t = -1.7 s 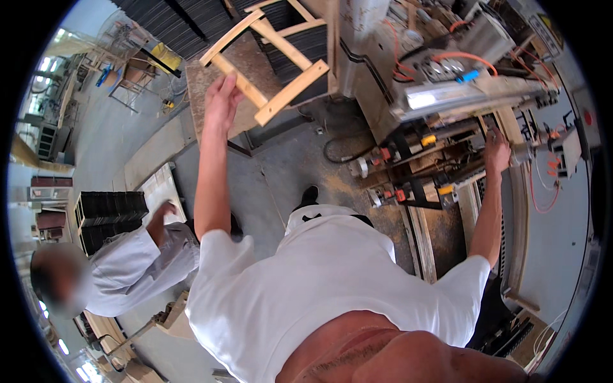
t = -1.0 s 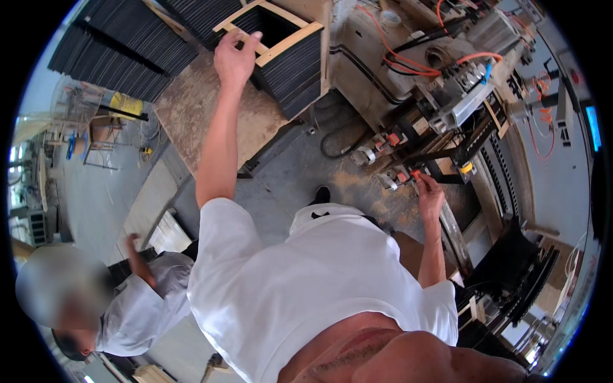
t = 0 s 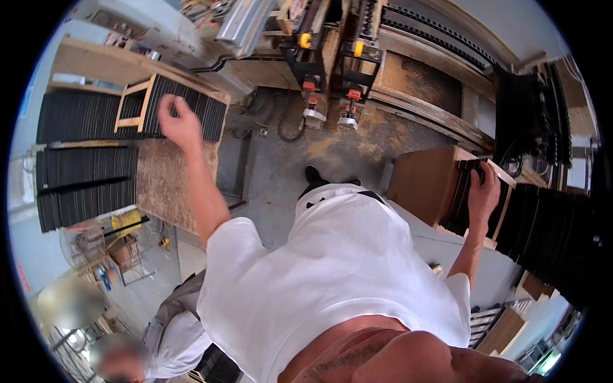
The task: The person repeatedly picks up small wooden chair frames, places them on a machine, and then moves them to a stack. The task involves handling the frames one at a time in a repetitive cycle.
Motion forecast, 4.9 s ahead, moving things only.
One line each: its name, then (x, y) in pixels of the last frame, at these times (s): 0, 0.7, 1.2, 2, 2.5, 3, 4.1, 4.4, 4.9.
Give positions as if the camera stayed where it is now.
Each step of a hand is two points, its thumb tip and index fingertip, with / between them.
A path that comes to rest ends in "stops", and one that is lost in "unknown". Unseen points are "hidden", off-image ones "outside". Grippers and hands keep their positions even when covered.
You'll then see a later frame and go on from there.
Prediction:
small wooden chair frame: outside outside outside (319, 86) (305, 106) (291, 118) (139, 100) (129, 104) (133, 101)
small wooden chair frame: (492, 203) (495, 197) (466, 62) outside outside outside outside stops
left hand: (180, 98)/(172, 96) (339, 28)/(341, 27) outside (313, 115)/(316, 114) (303, 126)/(304, 127) (293, 137)/(294, 138) (127, 117)/(135, 123) (138, 105)/(128, 108) (151, 98)/(140, 93)
right hand: (476, 172)/(484, 164) (487, 210)/(494, 206) (465, 99)/(467, 88) outside outside outside (322, 86)/(323, 81) (341, 110)/(342, 106) (387, 132)/(387, 127)

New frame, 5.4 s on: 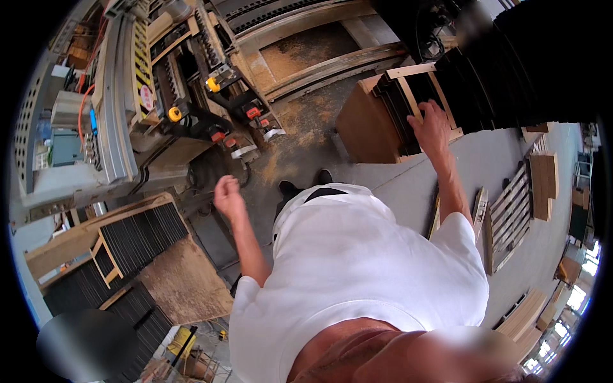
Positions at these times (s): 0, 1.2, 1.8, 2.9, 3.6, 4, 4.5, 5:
small wooden chair frame: (170, 36) (182, 63) (199, 127) (209, 173) (127, 277) (107, 253) (101, 261) (101, 259)
small wooden chair frame: (424, 101) (210, 29) (172, 48) (172, 40) stops
left hand: (230, 180)/(228, 176) (190, 69)/(195, 67) (214, 149)/(217, 143) (221, 177)/(224, 174) (137, 298)/(137, 293) (108, 273)/(115, 274) (112, 244)/(104, 247) (120, 236)/(116, 237)
right hand: (415, 116)/(422, 105) (239, 48)/(236, 43) (184, 56)/(179, 55) (180, 44)/(176, 43) (165, 50)/(162, 48) (199, 108)/(196, 105) (240, 126)/(239, 121) (335, 94)/(334, 83)

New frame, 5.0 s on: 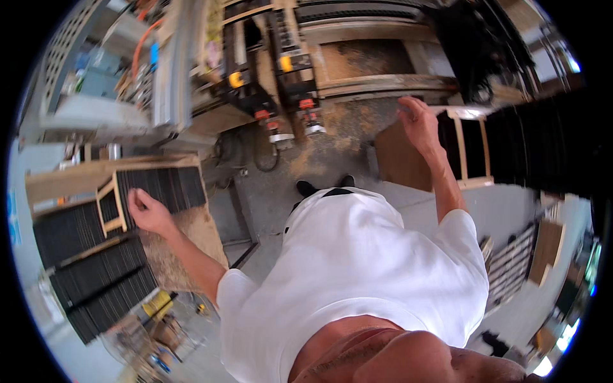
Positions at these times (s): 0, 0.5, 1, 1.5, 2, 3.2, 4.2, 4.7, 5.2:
small wooden chair frame: (251, 8) (251, 8) (251, 8) (252, 22) (263, 91) (249, 158) (114, 212) (108, 209) (107, 209)
small wooden chair frame: (470, 147) (469, 144) (473, 118) (331, 13) (246, 16) (246, 8) stops
left hand: (142, 188)/(135, 189) (282, 123)/(279, 119) (252, 27)/(253, 31) (252, 33)/(257, 34) (269, 116)/(269, 110) (260, 175)/(257, 172) (112, 234)/(115, 232) (123, 200)/(113, 202) (119, 194)/(103, 196)
right hand: (402, 113)/(403, 103) (453, 157)/(460, 149) (463, 136)/(468, 127) (346, 41)/(339, 31) (259, 29)/(249, 27) (255, 17)/(245, 18) (248, 65)/(245, 61) (310, 93)/(310, 89) (399, 113)/(400, 107)

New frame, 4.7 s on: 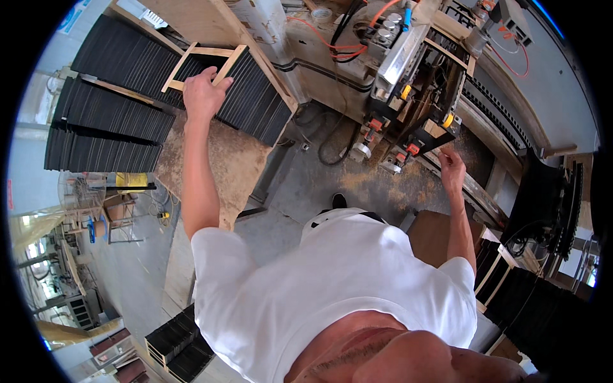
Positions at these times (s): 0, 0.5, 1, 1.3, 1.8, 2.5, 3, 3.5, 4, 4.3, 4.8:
small wooden chair frame: (450, 48) (450, 48) (450, 48) (450, 48) (447, 49) (432, 112) (399, 145) (377, 150) (355, 150) (271, 136) (197, 76)
small wooden chair frame: (496, 276) (496, 276) (494, 280) (495, 279) (517, 232) (456, 65) (445, 45) (444, 44) (442, 43) (446, 44) (451, 51)
left hand: (228, 78)/(212, 69) (224, 68)/(204, 54) (388, 134)/(387, 128) (427, 90)/(424, 91) (436, 47)/(436, 55) (412, 121)/(413, 122) (382, 164)/(382, 163) (363, 165)/(364, 165) (341, 171)/(341, 167) (246, 166)/(249, 159) (171, 86)/(175, 91)
right hand: (442, 154)/(443, 151) (475, 220)/(478, 216) (479, 273)/(488, 271) (483, 279)/(488, 278) (502, 241)/(509, 238) (451, 83)/(449, 74) (443, 60)/(438, 51) (442, 59)/(438, 51) (444, 59)/(439, 51) (449, 57)/(448, 47) (422, 97)/(422, 91)

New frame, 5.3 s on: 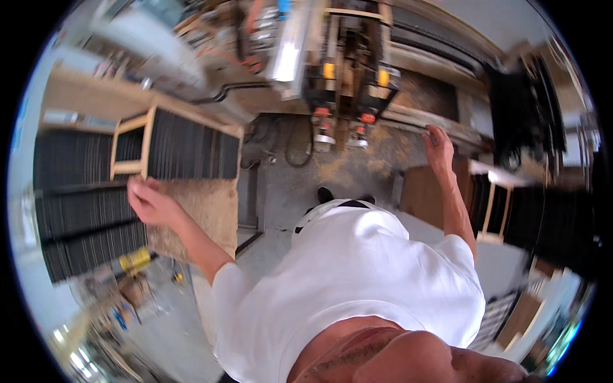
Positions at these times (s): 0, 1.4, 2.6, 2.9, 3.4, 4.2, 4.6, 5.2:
small wooden chair frame: (358, 10) (357, 8) (351, 113) (330, 136) (315, 154) (218, 175) (126, 173) (128, 146)
small wooden chair frame: (496, 209) (493, 151) (353, 17) (350, 8) (348, 6) (349, 5) (356, 6) (356, 6)
left hand: (139, 179)/(140, 173) (344, 15)/(348, 22) (339, 133)/(341, 132) (324, 157)/(325, 156) (313, 169)/(316, 171) (213, 214)/(215, 208) (114, 200)/(120, 196) (138, 146)/(129, 145)
right hand: (428, 137)/(431, 128) (486, 165)/(492, 159) (356, 34)/(346, 27) (354, 23)/(344, 17) (352, 19)/(343, 14) (356, 17)/(351, 12) (341, 34)/(339, 28) (383, 107)/(383, 103)

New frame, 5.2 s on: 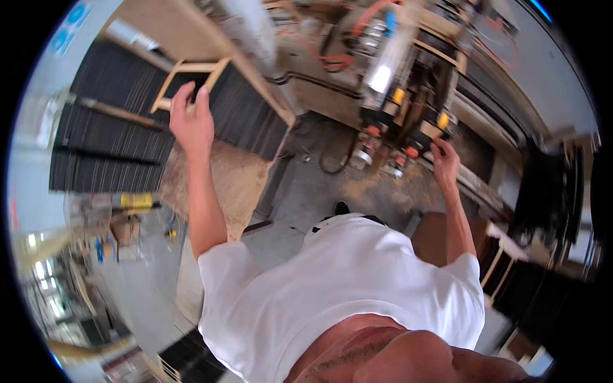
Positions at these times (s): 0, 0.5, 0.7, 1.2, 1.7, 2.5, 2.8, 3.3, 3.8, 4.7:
small wooden chair frame: (441, 46) (441, 46) (441, 46) (441, 46) (439, 48) (417, 126) (393, 143) (378, 148) (355, 154) (191, 87)
small wooden chair frame: (500, 268) (502, 268) (499, 264) (507, 262) (519, 191) (435, 52) (434, 42) (432, 40) (429, 42) (437, 45)
left hand: (206, 90)/(195, 86) (370, 195)/(369, 194) (382, 196)/(381, 196) (400, 134)/(401, 133) (425, 49)/(424, 58) (390, 148)/(394, 149) (369, 166)/(372, 166) (359, 170)/(359, 171) (331, 190)/(330, 182) (169, 98)/(170, 107)
right hand: (433, 146)/(434, 142) (494, 247)/(502, 244) (484, 265)/(491, 264) (499, 265)/(505, 260) (505, 209)/(511, 200) (429, 69)/(421, 60) (427, 56)/(422, 49) (427, 55)/(421, 48) (425, 55)/(419, 47) (421, 122)/(420, 118)

